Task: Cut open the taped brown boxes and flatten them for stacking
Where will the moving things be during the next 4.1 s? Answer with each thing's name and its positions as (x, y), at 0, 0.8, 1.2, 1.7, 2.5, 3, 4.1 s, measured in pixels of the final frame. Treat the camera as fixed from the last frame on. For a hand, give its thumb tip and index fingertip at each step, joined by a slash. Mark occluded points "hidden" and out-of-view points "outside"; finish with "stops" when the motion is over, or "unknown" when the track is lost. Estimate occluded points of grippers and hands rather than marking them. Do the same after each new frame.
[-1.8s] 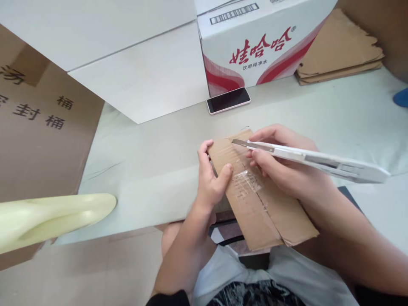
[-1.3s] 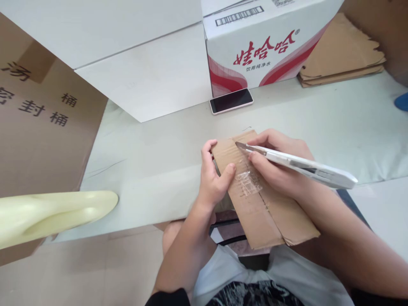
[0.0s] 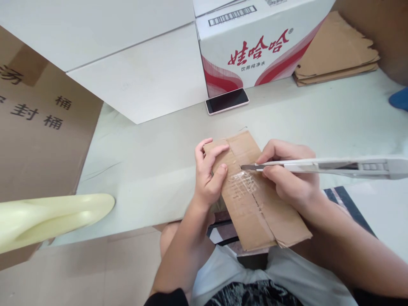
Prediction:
white utility knife: (322, 167) (321, 166) (319, 166) (319, 162) (319, 160) stops
right hand: (261, 169)/(267, 174) (264, 171)/(269, 176) (267, 171)/(271, 176) (269, 170)/(269, 175) (266, 168)/(268, 174) stops

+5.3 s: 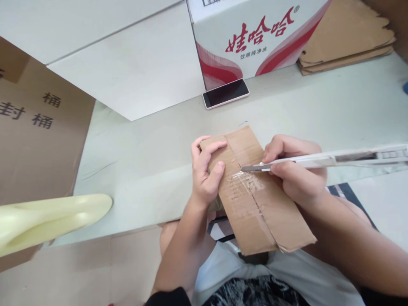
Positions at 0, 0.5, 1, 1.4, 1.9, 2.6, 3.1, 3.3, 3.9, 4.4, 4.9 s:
right hand: (268, 168)/(271, 173) (269, 166)/(271, 172) (268, 167)/(271, 172) (268, 167)/(272, 172) (266, 166)/(271, 171) (264, 163)/(270, 171) (262, 161)/(271, 170) (262, 163)/(270, 170) (263, 163)/(270, 169) stops

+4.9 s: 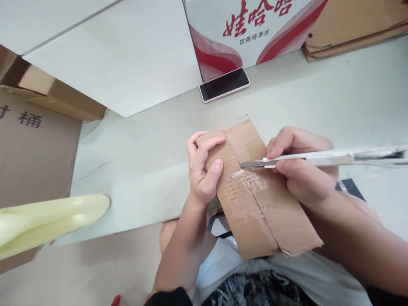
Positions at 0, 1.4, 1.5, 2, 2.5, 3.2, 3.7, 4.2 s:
small taped brown cardboard box: (257, 189) (256, 189) (257, 189) (257, 189) (257, 189) (256, 189) (253, 191) (249, 193)
white utility knife: (330, 157) (326, 159) (326, 159) (325, 159) (324, 159) (323, 159) (331, 166) (307, 176)
right hand: (267, 160)/(275, 167) (272, 163)/(276, 164) (272, 163)/(276, 164) (268, 157)/(275, 163) (269, 159)/(276, 163) (269, 158)/(276, 164) (268, 164)/(268, 169) (264, 152)/(270, 148)

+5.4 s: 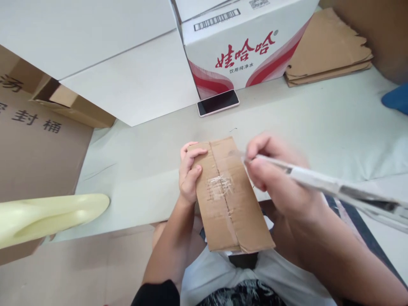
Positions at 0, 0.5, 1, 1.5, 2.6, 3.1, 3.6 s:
small taped brown cardboard box: (229, 196) (232, 193) (222, 168) (213, 146) (214, 134) (209, 155) (201, 150)
white utility knife: (325, 185) (315, 195) (268, 154) (279, 159) (281, 151) (275, 173) (252, 181)
right hand: (246, 158)/(252, 161) (228, 165)/(235, 174) (237, 137)/(244, 147) (246, 138)/(254, 135) (247, 134)/(262, 130) (237, 153)/(246, 147) (219, 171)/(229, 162)

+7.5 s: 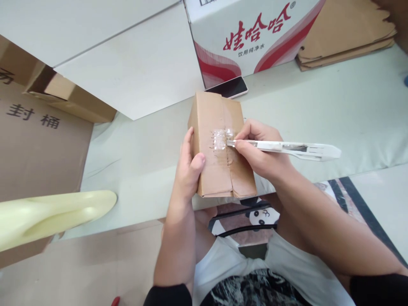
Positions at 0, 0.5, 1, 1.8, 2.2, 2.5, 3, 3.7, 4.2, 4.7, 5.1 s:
white utility knife: (285, 148) (292, 142) (295, 139) (263, 145) (252, 153) (246, 155) (241, 159) (242, 160) (242, 161) (240, 160) (240, 158)
right hand: (234, 144)/(241, 147) (242, 149)/(246, 153) (245, 147)/(250, 149) (231, 139)/(240, 138) (220, 151)/(228, 149) (220, 153)/(228, 150) (220, 159)/(227, 153) (222, 160)/(227, 155) (221, 161)/(227, 156) (221, 161)/(227, 153) (221, 159)/(228, 151)

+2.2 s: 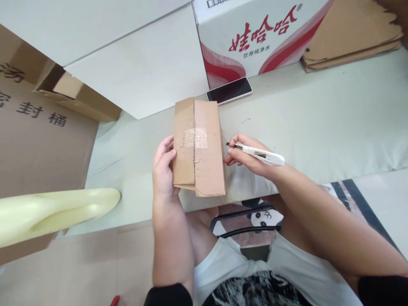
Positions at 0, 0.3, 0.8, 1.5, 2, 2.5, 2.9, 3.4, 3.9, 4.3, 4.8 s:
small taped brown cardboard box: (198, 147) (199, 147) (199, 147) (199, 147) (199, 147) (199, 147) (200, 147) (199, 143) (198, 140) (204, 135) (204, 136)
white utility knife: (256, 153) (250, 155) (245, 159) (246, 160) (246, 161) (244, 160) (244, 158) (250, 154) (268, 146) stops
left hand: (175, 149)/(176, 138) (175, 149)/(176, 138) (176, 149)/(176, 139) (175, 149)/(176, 140) (176, 149)/(177, 140) (176, 149)/(177, 140) (176, 148)/(176, 140) (172, 144)/(181, 144) (166, 146)/(172, 149) (178, 143)/(178, 142) (177, 141)/(179, 140)
right hand: (224, 151)/(232, 149) (225, 153)/(232, 149) (224, 158)/(231, 153) (226, 160)/(231, 155) (225, 161)/(231, 156) (225, 160)/(231, 153) (225, 159)/(232, 151) (226, 155)/(235, 146) (236, 140)/(248, 131) stops

